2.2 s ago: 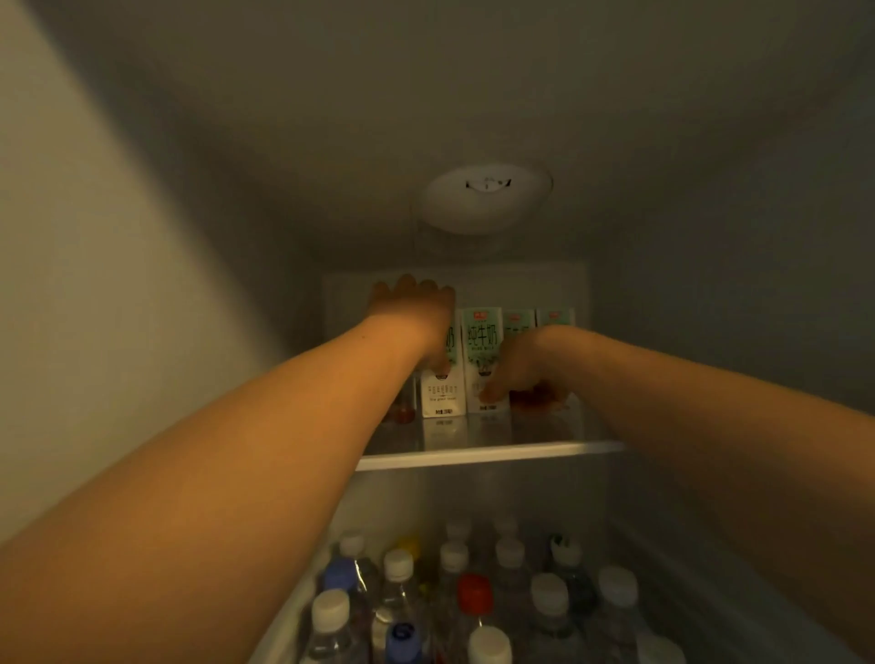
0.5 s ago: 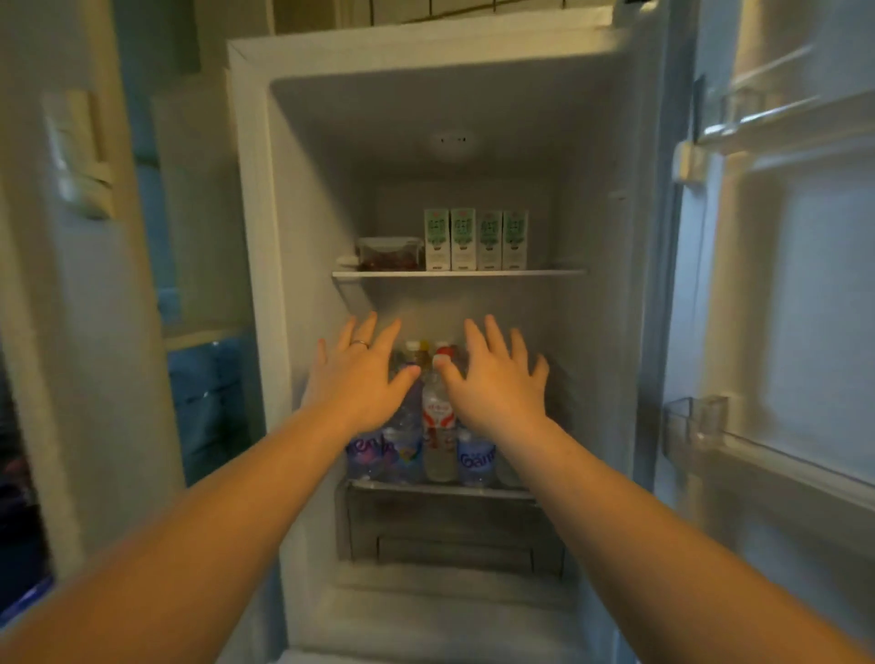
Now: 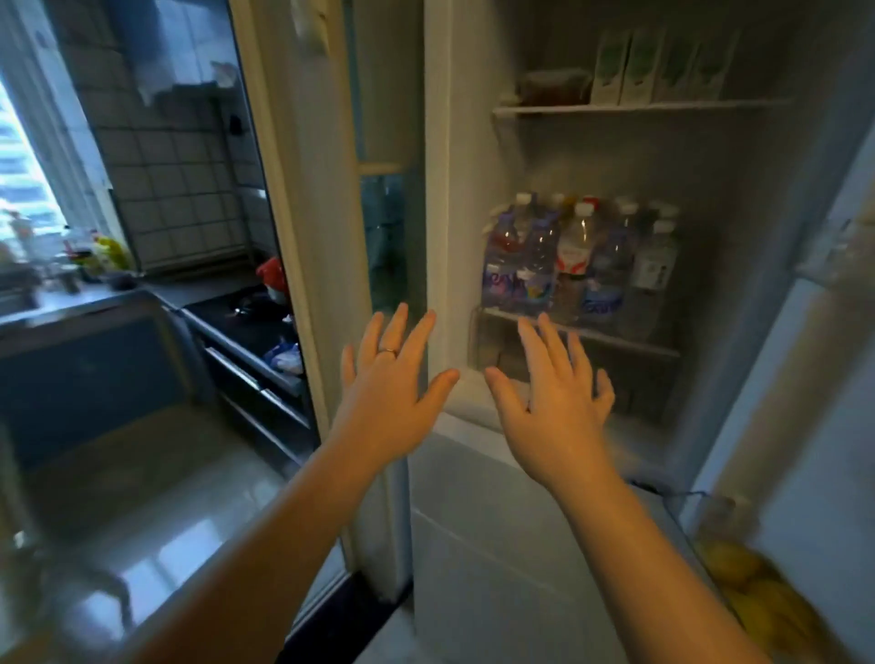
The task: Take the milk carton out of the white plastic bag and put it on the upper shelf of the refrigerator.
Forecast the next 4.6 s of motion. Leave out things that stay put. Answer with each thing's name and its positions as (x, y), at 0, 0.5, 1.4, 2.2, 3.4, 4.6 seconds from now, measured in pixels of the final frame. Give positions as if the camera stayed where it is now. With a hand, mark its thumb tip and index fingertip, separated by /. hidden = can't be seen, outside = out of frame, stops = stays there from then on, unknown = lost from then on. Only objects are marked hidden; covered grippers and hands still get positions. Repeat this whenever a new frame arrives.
left hand: (454, 365)/(428, 307) outside unknown
right hand: (492, 363)/(524, 312) outside unknown

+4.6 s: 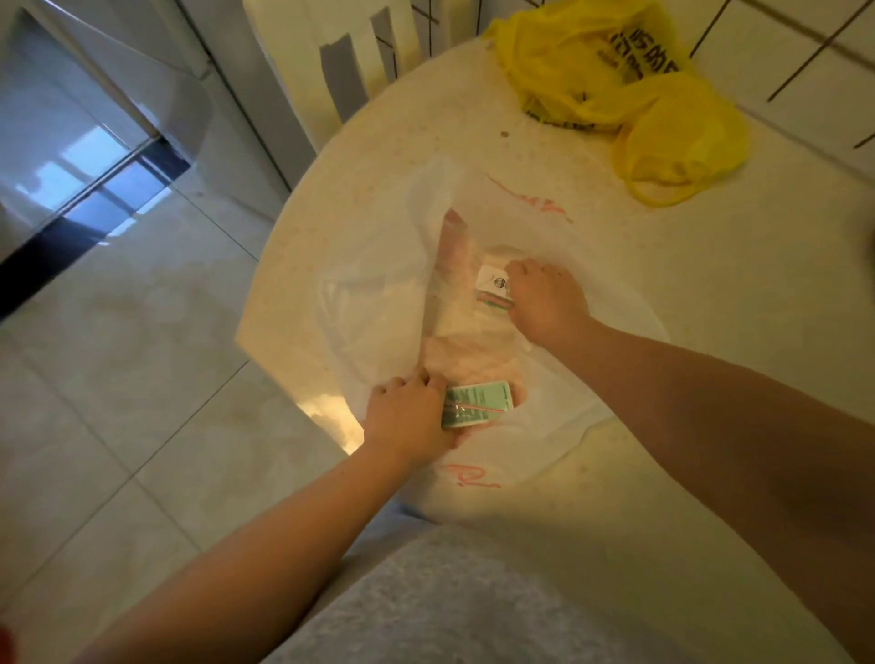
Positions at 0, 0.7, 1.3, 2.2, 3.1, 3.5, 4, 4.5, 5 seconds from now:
green and white milk carton: (472, 405) (460, 372) (220, 451) outside outside outside outside hidden hidden
green and white milk carton: (503, 286) (623, 297) (393, 413) outside outside outside outside hidden hidden
left hand: (472, 424)/(438, 387) (469, 376)/(450, 345) (165, 416)/(239, 416) outside outside outside outside unknown
right hand: (518, 299)/(517, 275) (615, 294)/(640, 279) (397, 381)/(336, 390) outside outside outside outside unknown

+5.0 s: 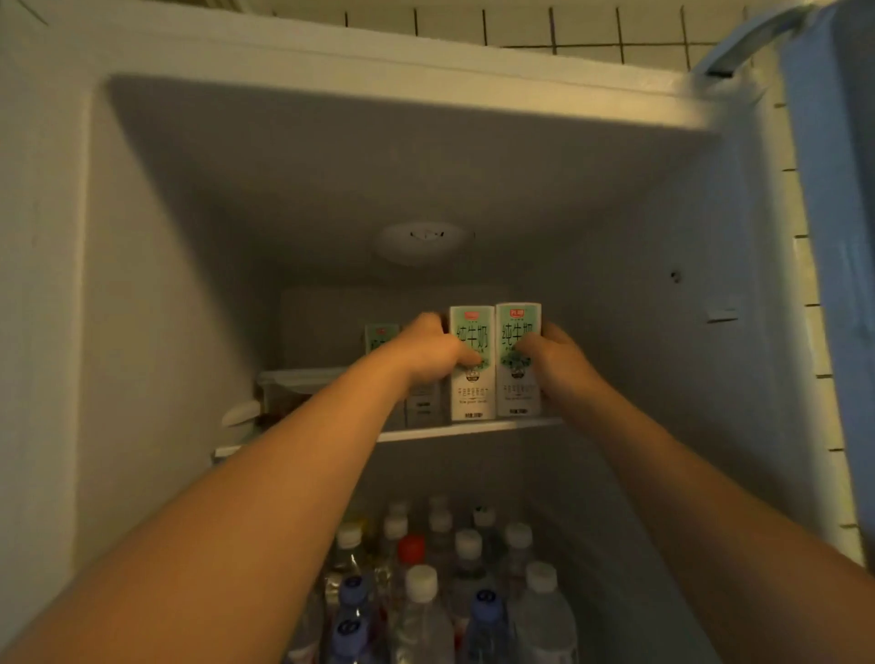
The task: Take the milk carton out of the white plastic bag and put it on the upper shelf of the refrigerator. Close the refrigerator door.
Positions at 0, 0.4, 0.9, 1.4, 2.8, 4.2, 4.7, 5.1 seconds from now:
green and white milk carton: (518, 360) (512, 361) (488, 362) (488, 362) hidden hidden hidden hidden
white refrigerator door: (837, 274) (837, 274) (837, 274) (837, 274) (837, 274) outside hidden hidden
left hand: (477, 362)/(476, 344) (481, 372)/(471, 320) (455, 363)/(446, 313) (477, 366)/(459, 313) unknown
right hand: (518, 342)/(507, 327) (514, 382)/(501, 367) (493, 379)/(495, 370) (490, 372)/(495, 364) unknown

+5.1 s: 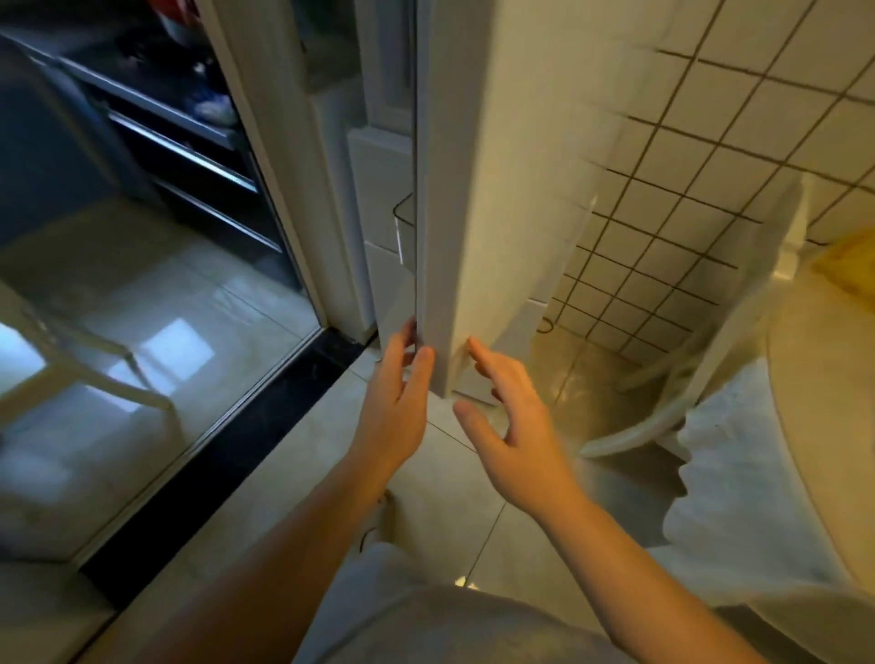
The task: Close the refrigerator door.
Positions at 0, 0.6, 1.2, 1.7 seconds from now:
white refrigerator door: (513, 178) (407, 58) (447, 21) (469, 7)
left hand: (427, 347)/(422, 313) (290, 197)/(306, 198) (334, 99)/(344, 107) (341, 91)/(354, 107)
right hand: (455, 399)/(471, 337) (349, 230)/(341, 184) (356, 146)/(369, 93) (366, 144)/(377, 92)

